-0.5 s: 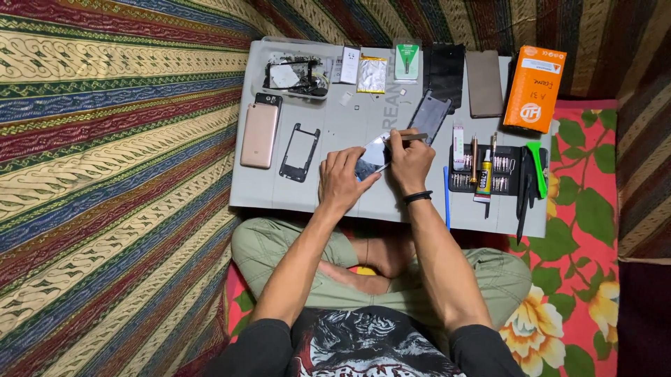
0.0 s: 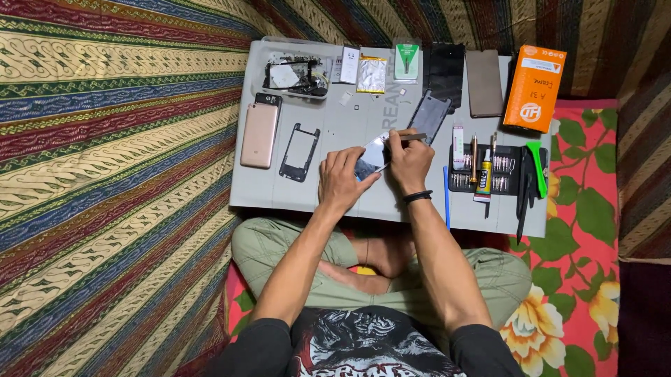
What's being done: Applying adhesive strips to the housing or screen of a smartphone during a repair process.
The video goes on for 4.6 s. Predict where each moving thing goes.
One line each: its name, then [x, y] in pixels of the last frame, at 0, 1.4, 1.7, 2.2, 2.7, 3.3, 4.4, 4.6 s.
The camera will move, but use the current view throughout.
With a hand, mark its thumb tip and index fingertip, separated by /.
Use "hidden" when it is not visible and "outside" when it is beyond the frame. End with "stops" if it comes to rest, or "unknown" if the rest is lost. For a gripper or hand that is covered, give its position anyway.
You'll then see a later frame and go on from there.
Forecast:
metal tweezers: [409, 138] [411, 141] [427, 142] [425, 142] [372, 160] stops
left hand: [380, 174]/[364, 150] [382, 173]/[362, 147] [350, 148]/[345, 142] [356, 173]/[339, 146] [359, 185]/[342, 160] stops
right hand: [392, 132]/[392, 139] [390, 135]/[390, 140] [409, 133]/[407, 136] [407, 133]/[406, 137] [353, 159]/[355, 160] [354, 160]/[356, 162] [354, 159]/[355, 160] [359, 158]/[359, 161]

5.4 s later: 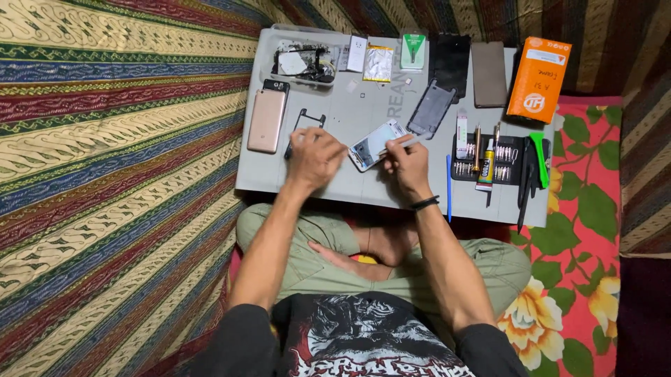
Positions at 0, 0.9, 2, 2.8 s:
white smartphone screen assembly: [377, 146] [385, 142] [395, 142] [394, 140]
metal tweezers: [406, 143] [439, 150] stops
left hand: [346, 149]/[344, 151] [382, 157]/[374, 130] [396, 150]/[386, 142] [388, 146]/[385, 138]
right hand: [391, 145]/[388, 151] [428, 138]/[423, 143] [424, 138]/[421, 144] [420, 142]/[417, 144]

